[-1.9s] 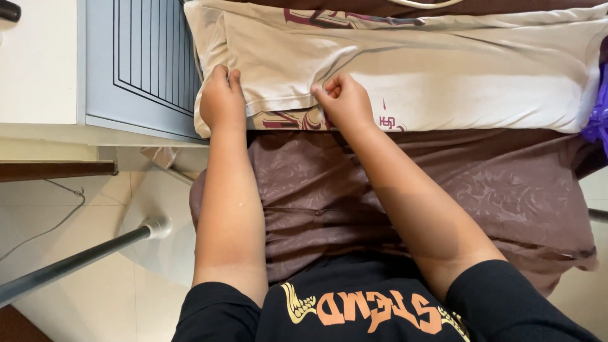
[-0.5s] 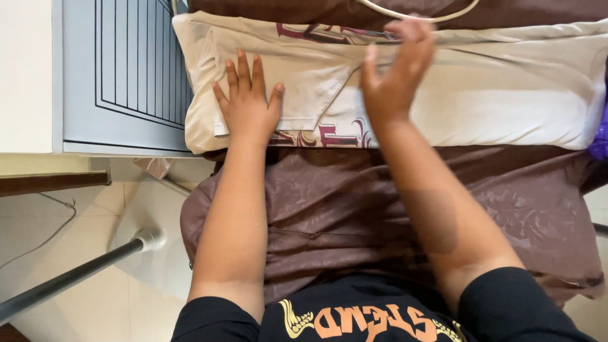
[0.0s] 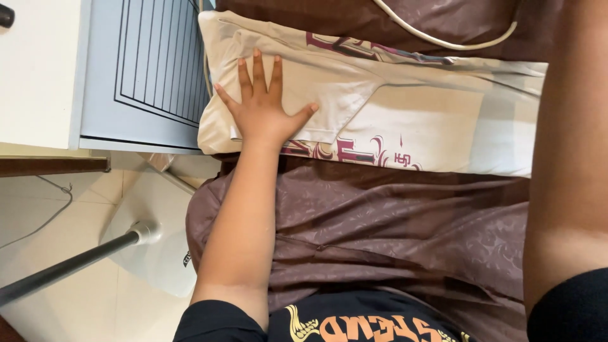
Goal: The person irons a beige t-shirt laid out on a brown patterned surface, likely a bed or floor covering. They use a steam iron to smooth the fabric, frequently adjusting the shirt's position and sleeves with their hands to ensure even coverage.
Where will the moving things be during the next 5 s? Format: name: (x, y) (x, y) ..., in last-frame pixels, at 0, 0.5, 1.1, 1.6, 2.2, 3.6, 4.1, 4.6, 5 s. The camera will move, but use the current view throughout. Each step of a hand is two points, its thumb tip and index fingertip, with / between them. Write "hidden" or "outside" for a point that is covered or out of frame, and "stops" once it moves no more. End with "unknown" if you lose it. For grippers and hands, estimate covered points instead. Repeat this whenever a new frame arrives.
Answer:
corded clothes iron: hidden (520, 70) (526, 271) (382, 90) (316, 95) (315, 113) (313, 112) (306, 109) (309, 133)
left hand: (318, 103)/(277, 56) (290, 88)/(274, 59) (174, 139)/(159, 107) (303, 207)/(321, 210) (233, 124)/(224, 141) (189, 107)/(220, 134) (189, 105)/(221, 123) (205, 107)/(222, 123) (189, 111)/(203, 123)

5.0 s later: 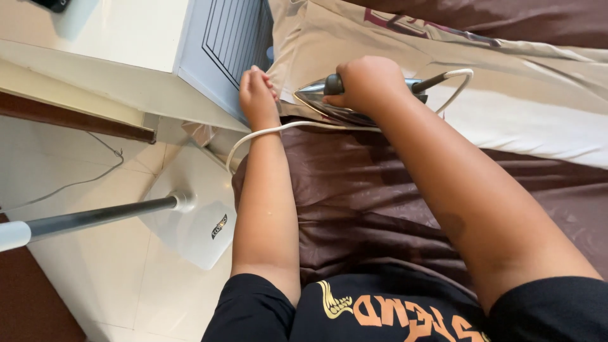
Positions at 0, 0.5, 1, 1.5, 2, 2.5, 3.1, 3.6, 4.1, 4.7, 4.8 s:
beige printed t-shirt: (442, 85) (447, 93) (445, 85) (438, 82) (458, 90) (472, 99) (458, 93) (430, 82) (429, 76) (431, 80) (434, 81)
corded clothes iron: (361, 99) (365, 118) (353, 84) (327, 75) (358, 89) (417, 108) (400, 88) (365, 66) (360, 48) stops
left hand: (255, 72)/(266, 84) (269, 90)/(275, 93) (258, 81)/(265, 82) (257, 77)/(260, 76) (308, 83)/(292, 75) (376, 160)/(350, 107) (379, 158)/(352, 115) (378, 150)/(349, 114) (377, 145)/(348, 109) (368, 114)/(333, 97) (360, 103)/(326, 93)
right hand: (324, 101)/(348, 85) (330, 123)/(348, 106) (317, 82)/(338, 70) (292, 75)/(310, 56) (320, 83)/(340, 70) (386, 93)/(410, 87) (367, 84)/(393, 71) (330, 57)/(359, 43) (324, 32)/(356, 23) stops

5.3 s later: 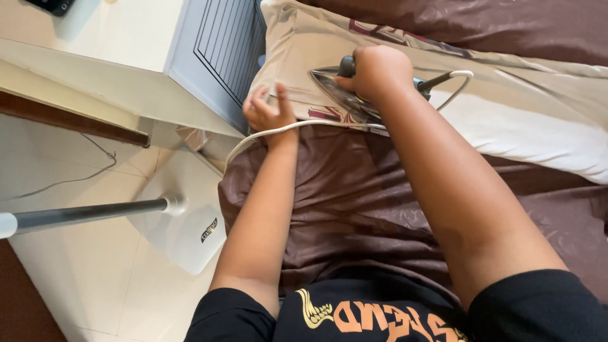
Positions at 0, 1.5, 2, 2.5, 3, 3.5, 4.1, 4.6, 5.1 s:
beige printed t-shirt: (432, 97) (410, 91) (414, 87) (415, 89) (411, 85) (421, 92) (452, 100) (431, 94) (427, 94)
corded clothes iron: (369, 89) (335, 58) (331, 82) (333, 98) (344, 30) (357, 53) (467, 114) (552, 138) outside
left hand: (277, 88)/(267, 92) (246, 83)/(254, 87) (247, 87)/(247, 94) (238, 105)/(235, 112) (319, 81)/(283, 56) (334, 96)/(296, 61) (360, 84)/(318, 43) (382, 93)/(369, 60) (388, 95)/(376, 60)
right hand: (334, 81)/(361, 71) (300, 51)/(325, 41) (296, 80)/(318, 68) (305, 101)/(319, 83) (307, 32)/(332, 14) (326, 40)/(348, 30) (441, 93)/(467, 94) (539, 113)/(574, 123) outside

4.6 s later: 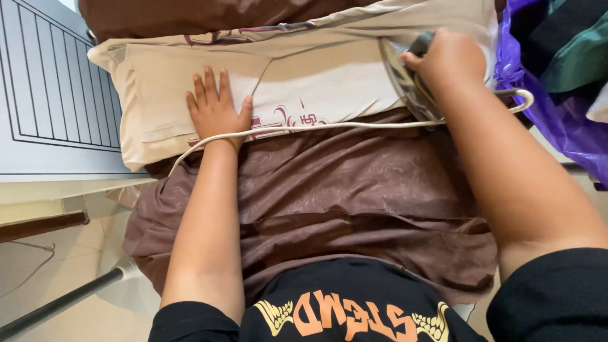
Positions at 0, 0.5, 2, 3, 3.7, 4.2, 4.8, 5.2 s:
corded clothes iron: (426, 76) (503, 69) hidden outside hidden hidden hidden hidden
left hand: (249, 97)/(223, 69) (253, 98)/(226, 69) (259, 103)/(224, 73) (262, 99)/(219, 69) (263, 144)/(236, 96) (46, 199)/(60, 162) (266, 182)/(259, 155) (282, 209)/(273, 181)
right hand: (401, 58)/(436, 54) (494, 36)/(552, 34) unknown

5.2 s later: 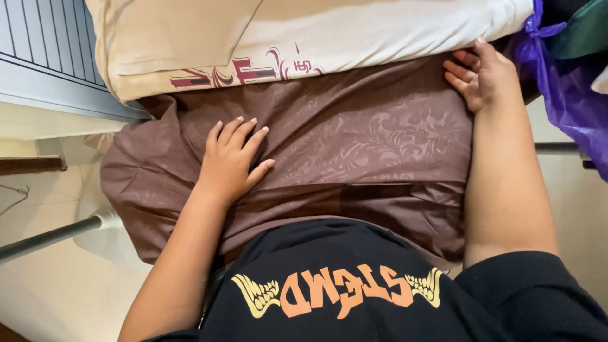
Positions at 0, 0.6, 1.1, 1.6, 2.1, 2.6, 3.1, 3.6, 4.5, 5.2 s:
brown patterned sheet: (309, 143) (319, 152) (321, 147) (319, 159) (312, 164) (321, 159) (321, 151) stops
left hand: (271, 160)/(263, 130) (207, 219)/(164, 179) (92, 218)/(94, 216) (125, 253)/(121, 277) (95, 250)/(113, 263) (110, 253)/(117, 252) (149, 257)/(162, 259) (103, 111)/(105, 104) (267, 95)/(265, 52) (260, 93)/(270, 58)
right hand: (479, 39)/(474, 42) (462, 155)/(476, 144) (515, 171)/(509, 168) (502, 182)/(516, 208) (496, 207)/(485, 208) (540, 204)/(543, 238) (515, 205)/(500, 215) (577, 79)/(574, 77) (491, 26)/(485, 49) (494, 19)/(477, 27)

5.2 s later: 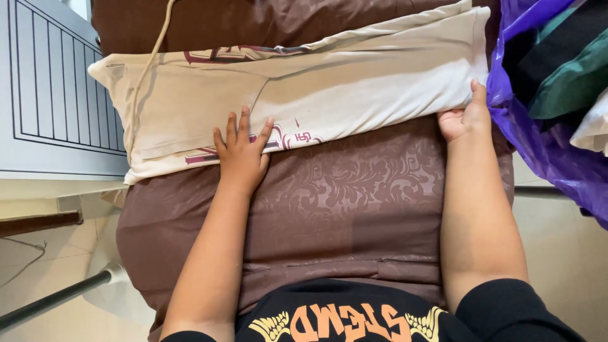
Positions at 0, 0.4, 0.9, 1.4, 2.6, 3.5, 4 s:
beige printed t-shirt: (296, 97) (299, 95) (298, 97) (306, 97) (259, 105) (253, 102) (262, 96)
left hand: (264, 153)/(271, 122) (264, 154)/(272, 123) (265, 153)/(272, 125) (267, 158)/(278, 129) (290, 162)/(291, 134) (380, 26)/(374, 22) (391, 17)/(386, 11)
right hand: (475, 75)/(461, 81) (470, 73)/(461, 73) (468, 77)/(462, 76) (498, 88)/(512, 79) (398, 105)/(404, 109) (401, 118)/(400, 123) (414, 116)/(415, 126)

